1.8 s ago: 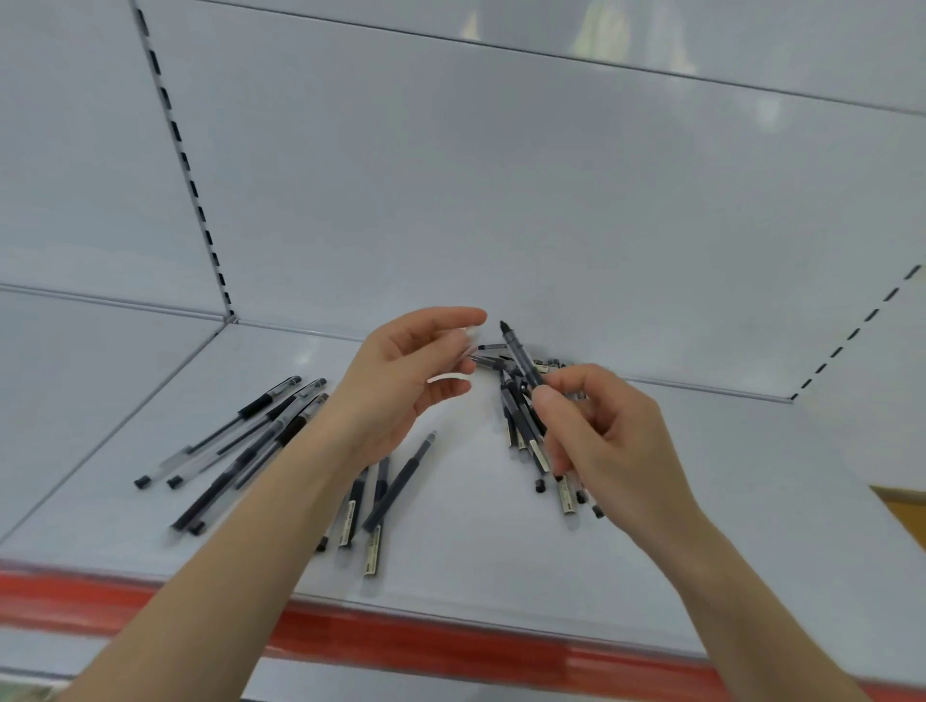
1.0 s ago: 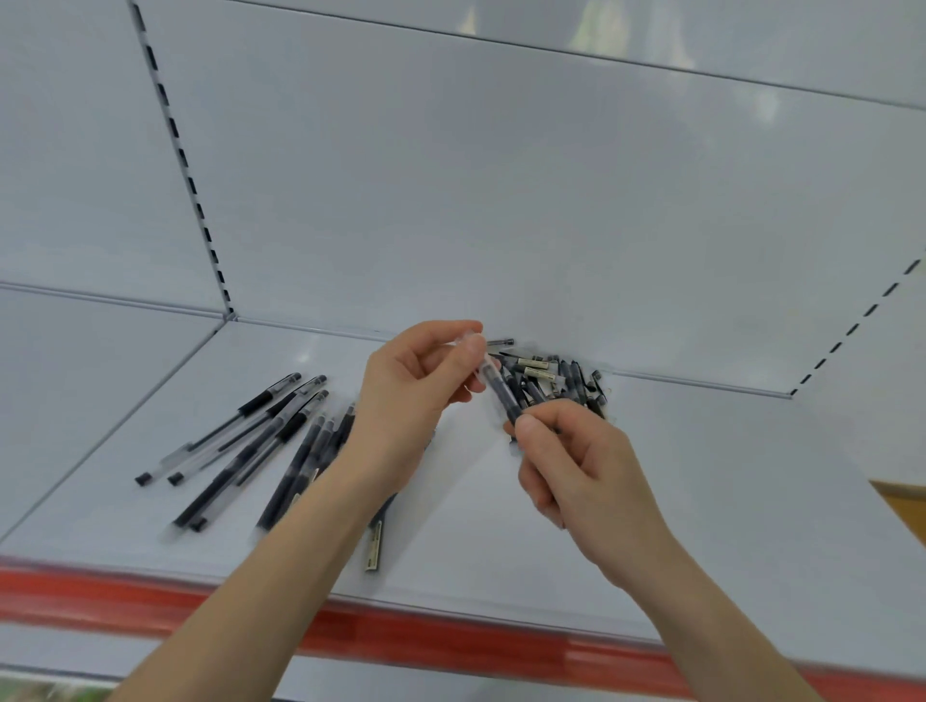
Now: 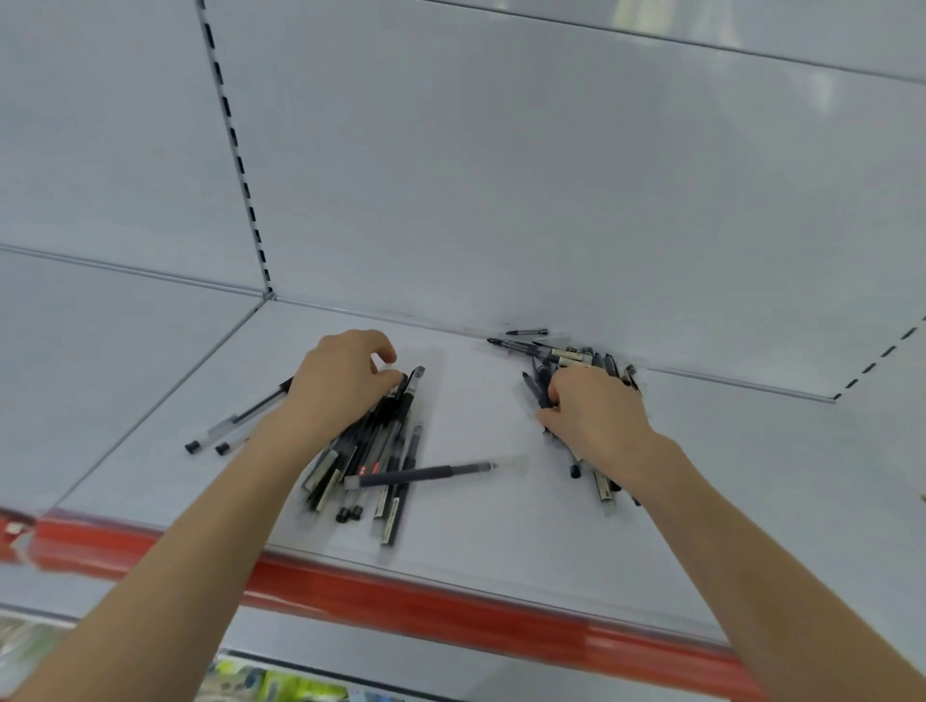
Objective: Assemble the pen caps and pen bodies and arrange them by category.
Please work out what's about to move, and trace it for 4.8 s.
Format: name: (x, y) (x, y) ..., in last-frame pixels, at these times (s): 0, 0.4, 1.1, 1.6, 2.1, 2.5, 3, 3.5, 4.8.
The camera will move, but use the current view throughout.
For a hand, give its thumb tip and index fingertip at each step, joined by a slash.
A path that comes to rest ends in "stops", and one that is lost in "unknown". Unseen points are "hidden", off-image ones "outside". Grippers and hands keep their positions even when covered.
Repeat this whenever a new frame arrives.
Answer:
dark gray pen body: hidden (597, 394) (578, 426) (570, 406) (411, 431) hidden hidden hidden hidden
frosted pen cap: hidden hidden (513, 331) (537, 344) (423, 350) hidden hidden hidden hidden
clear pen body with black grip: hidden hidden (515, 431) (515, 431) (515, 431) (530, 414) (646, 431) (665, 406) (474, 452)
clear pen cap with black clip: (528, 331) (528, 331) (528, 331) (528, 331) (528, 331) (528, 331) (545, 329) (577, 310) (485, 368)
left hand: (398, 365)/(392, 353) (500, 385)/(525, 378) (519, 331)/(521, 299) (530, 326)/(538, 312) (424, 335)/(428, 322) (423, 351)/(408, 337) (539, 326)/(534, 324) (567, 288)/(573, 285) (479, 345)/(499, 340)
right hand: (544, 392)/(569, 409) (592, 392)/(588, 393) (568, 414)/(569, 428) (564, 399)/(570, 424) (505, 389)/(514, 404) (521, 405)/(520, 398) (620, 426)/(613, 417) (646, 408)/(638, 408) (608, 398)/(616, 418)

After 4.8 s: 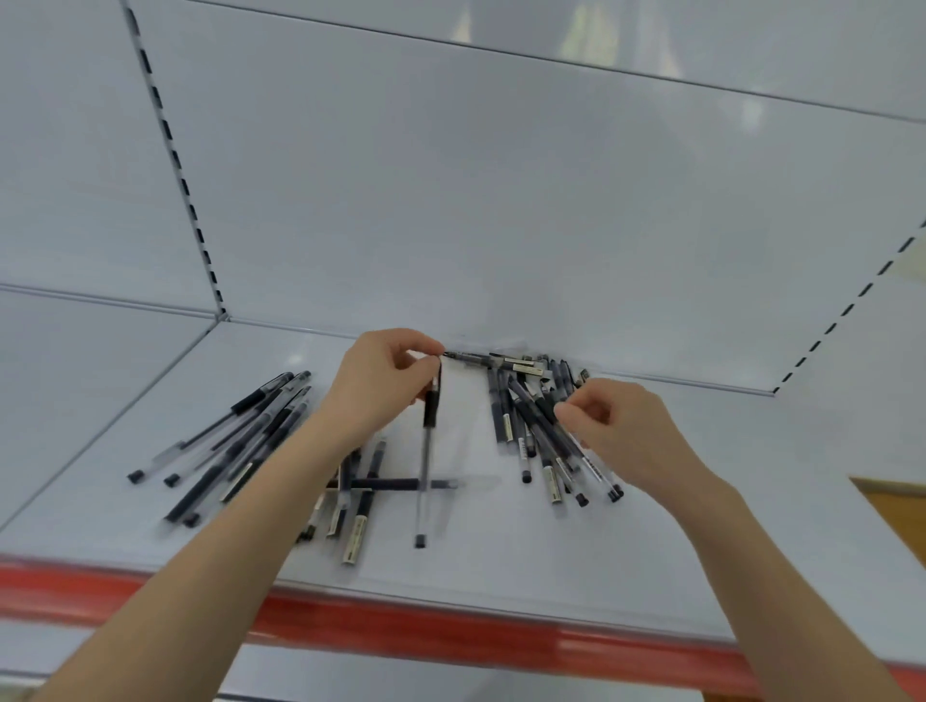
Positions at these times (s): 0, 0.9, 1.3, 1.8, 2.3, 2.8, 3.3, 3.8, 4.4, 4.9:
clear pen body with black grip: (425, 463) (380, 477) stops
clear pen cap with black clip: (435, 379) (425, 417) stops
clear pen body with black grip: hidden (554, 422) (638, 427) (692, 428) (698, 420) (693, 400) (620, 405) (525, 461) (421, 476) (436, 481)
clear pen cap with black clip: hidden hidden hidden (586, 391) (614, 378) (580, 336) (552, 346) (491, 366) hidden hidden
dark gray pen body: hidden hidden hidden hidden hidden hidden hidden hidden (546, 428) (629, 412)
left hand: (431, 358)/(449, 352) (432, 358)/(427, 355) (531, 352)/(530, 358) (592, 371)/(592, 366) (603, 366)/(597, 364) (559, 315)/(577, 318) (553, 327)/(560, 314) (493, 340)/(500, 334) (446, 382)/(442, 379) (500, 369)/(499, 375)
right hand: (557, 403)/(565, 422) (544, 424)/(561, 441) (623, 408)/(617, 416) (676, 411)/(663, 425) (678, 408)/(666, 416) (653, 402)/(651, 421) (577, 409)/(579, 416) (584, 386)/(576, 409) (555, 440)/(555, 444) (611, 449)/(613, 437)

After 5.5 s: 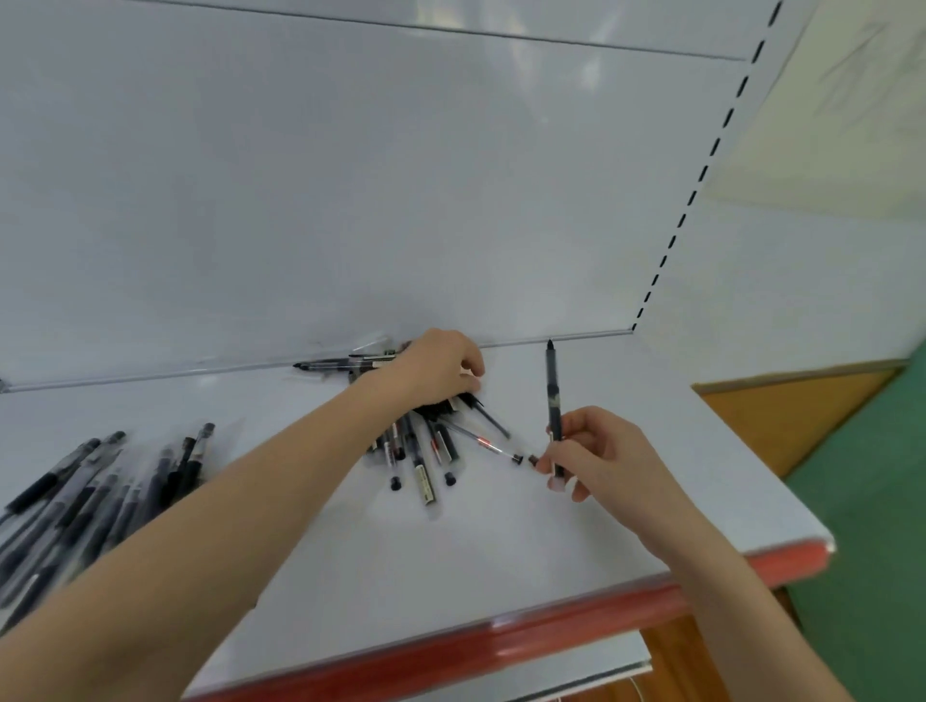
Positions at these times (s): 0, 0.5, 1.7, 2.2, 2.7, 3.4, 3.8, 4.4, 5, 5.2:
dark gray pen body: (554, 412) (552, 412) (536, 416) (532, 402) (391, 382) (359, 444) (269, 523) hidden hidden hidden
frosted pen cap: hidden hidden hidden (468, 309) (333, 300) (331, 373) hidden hidden hidden hidden
clear pen body with black grip: hidden hidden hidden hidden hidden hidden (472, 432) (522, 404) (569, 402) (533, 401)
clear pen cap with black clip: hidden hidden hidden hidden hidden hidden hidden hidden (449, 347) (422, 326)
left hand: (479, 374)/(479, 368) (478, 391)/(484, 389) (456, 338)/(457, 344) (478, 314)/(483, 303) (323, 262)/(326, 261) (332, 352)/(334, 341) (319, 419)/(321, 403) (420, 368)/(424, 372) (455, 315)/(460, 329) (407, 284)/(427, 298)
right hand: (549, 449)/(544, 439) (547, 448)/(542, 438) (535, 451)/(529, 443) (529, 441)/(522, 433) (401, 409)/(406, 443) (400, 432)/(404, 471) (464, 447)/(477, 441) (534, 422)/(532, 420) (572, 416)/(566, 415) (542, 418)/(536, 435)

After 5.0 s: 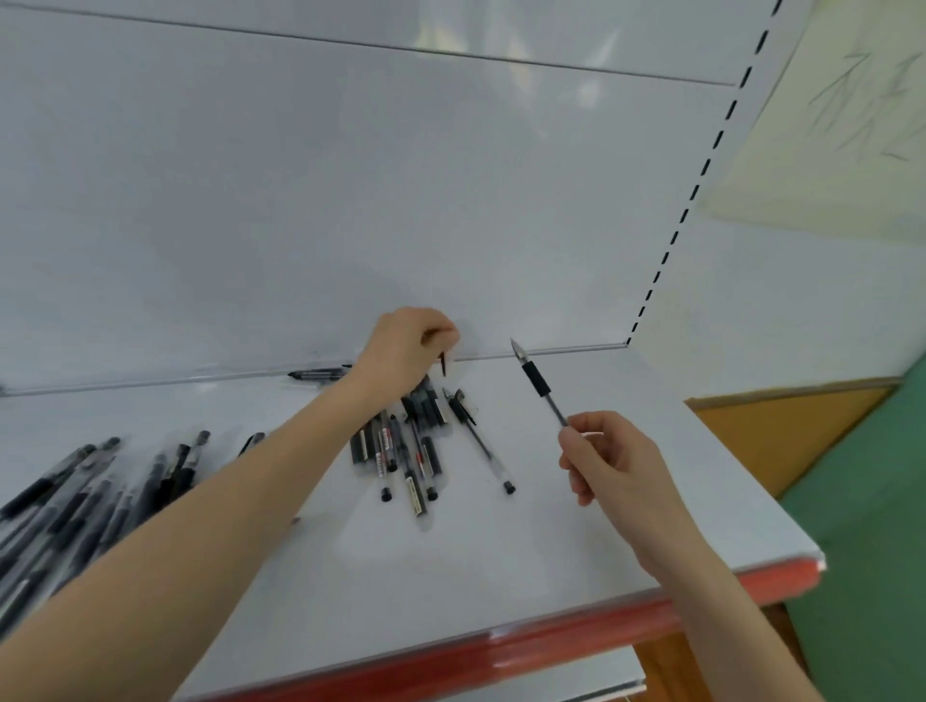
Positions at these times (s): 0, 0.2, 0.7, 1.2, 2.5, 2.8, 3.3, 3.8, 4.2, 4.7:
clear pen body with black grip: (558, 414) (521, 413) (440, 417) (430, 444) hidden hidden hidden hidden hidden hidden
clear pen cap with black clip: (441, 358) (414, 337) (379, 354) (376, 389) hidden hidden hidden hidden hidden hidden
clear pen body with black grip: (480, 441) (480, 441) hidden hidden (567, 436) (569, 437) (475, 418) (415, 423) (313, 456) (194, 500)
clear pen cap with black clip: (463, 405) (463, 405) hidden hidden (470, 412) (452, 390) (400, 328) (346, 357) (238, 367) hidden
left hand: (448, 327)/(453, 340) (400, 296)/(419, 309) (361, 318)/(377, 321) (363, 360)/(376, 363) (487, 392)/(458, 377) (490, 386)/(483, 378) (405, 287)/(409, 295) (369, 322)/(365, 320) (269, 332)/(270, 335) (202, 394)/(203, 391)
right hand: (561, 428)/(555, 427) (530, 430)/(523, 446) (458, 451)/(445, 449) (435, 459)/(436, 494) (567, 453)/(565, 454) (567, 456)/(566, 454) (478, 426)/(470, 422) (413, 440)/(405, 445) (385, 405)/(385, 433) (373, 454)/(391, 446)

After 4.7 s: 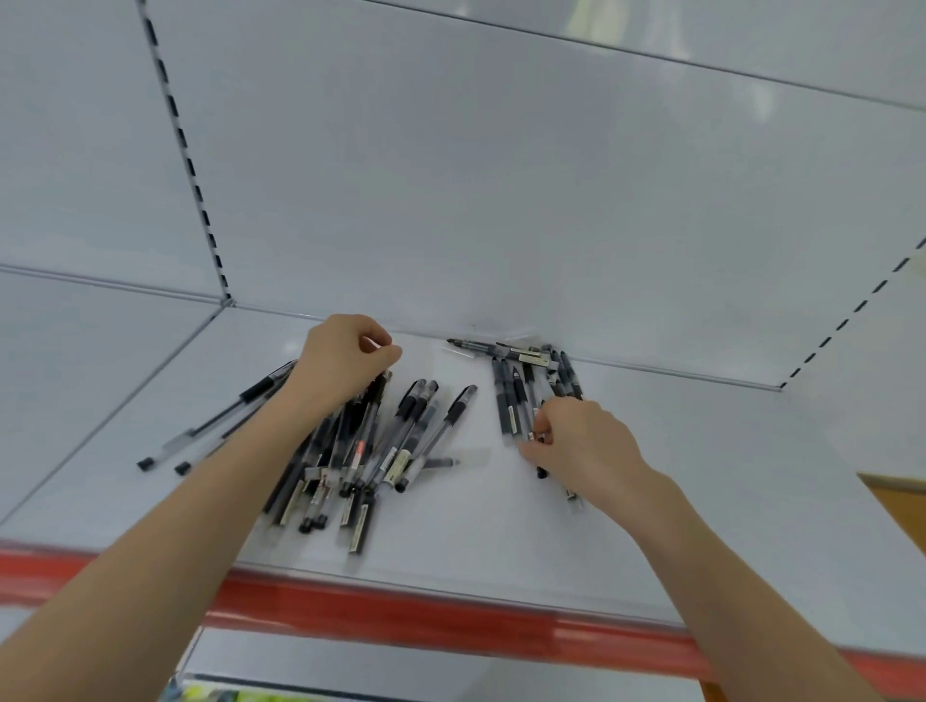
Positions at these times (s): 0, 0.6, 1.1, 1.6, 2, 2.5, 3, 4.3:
clear pen body with black grip: (531, 417) (611, 409) (623, 424) (595, 382) (574, 382) (441, 410) (385, 435) hidden
clear pen cap with black clip: hidden hidden (542, 345) (534, 285) (541, 303) (441, 328) hidden hidden
dark gray pen body: hidden (495, 399) (495, 399) (495, 399) (495, 399) (495, 399) (494, 400) (591, 374)
left hand: (394, 341)/(392, 338) (485, 333)/(492, 336) (543, 341)/(543, 337) (539, 271)/(551, 257) (538, 283)/(541, 279) (443, 306)/(452, 303) (376, 349)/(376, 350) (496, 274)/(510, 278)
right hand: (527, 430)/(540, 428) (604, 441)/(607, 442) (618, 453)/(624, 456) (607, 420)/(605, 441) (570, 403)/(581, 442) (519, 383)/(516, 414) (501, 404)/(517, 404) (585, 390)/(590, 402)

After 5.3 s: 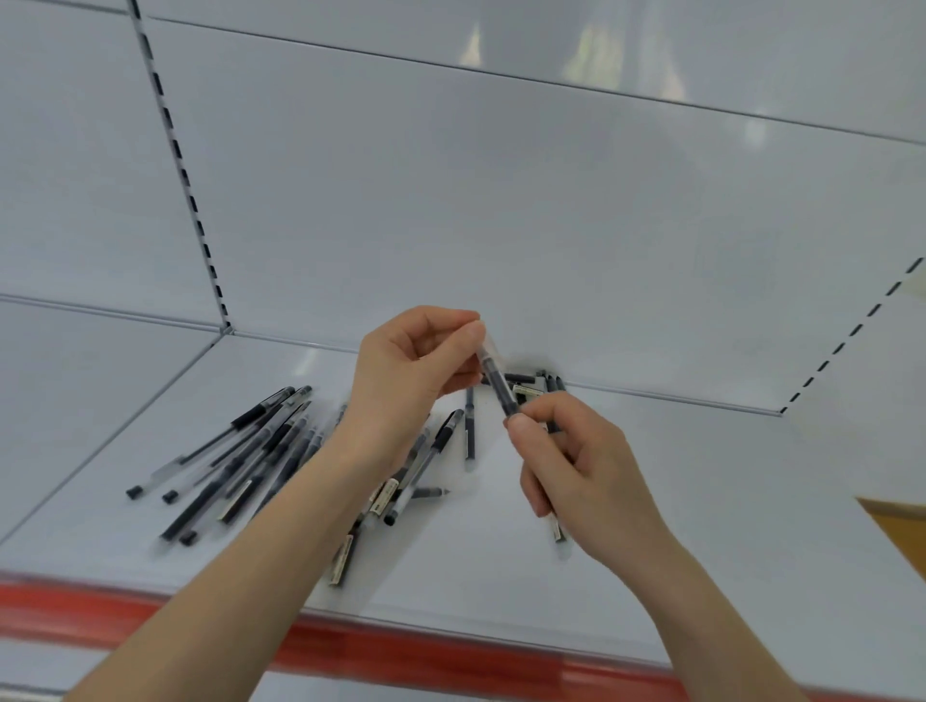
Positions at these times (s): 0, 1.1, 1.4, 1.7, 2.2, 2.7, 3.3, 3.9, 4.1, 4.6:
dark gray pen body: (470, 427) (588, 418) (618, 438) (599, 432) (594, 406) (541, 412) (552, 404) (540, 418) (524, 432) (356, 450)
frosted pen cap: hidden hidden hidden hidden (528, 308) (482, 318) (491, 328) (502, 351) (496, 357) hidden
left hand: (478, 327)/(482, 322) (483, 351)/(486, 356) (506, 354)/(507, 360) (502, 356)/(507, 355) (533, 295)/(537, 285) (487, 298)/(501, 283) (500, 325)/(506, 312) (493, 330)/(503, 326) (489, 333)/(498, 332) (384, 350)/(387, 353)
right hand: (507, 414)/(508, 441) (588, 424)/(586, 437) (616, 449)/(614, 461) (594, 440)/(593, 450) (596, 425)/(595, 450) (543, 427)/(548, 460) (555, 423)/(558, 459) (542, 432)/(542, 470) (514, 441)/(513, 473) (498, 385)/(500, 389)

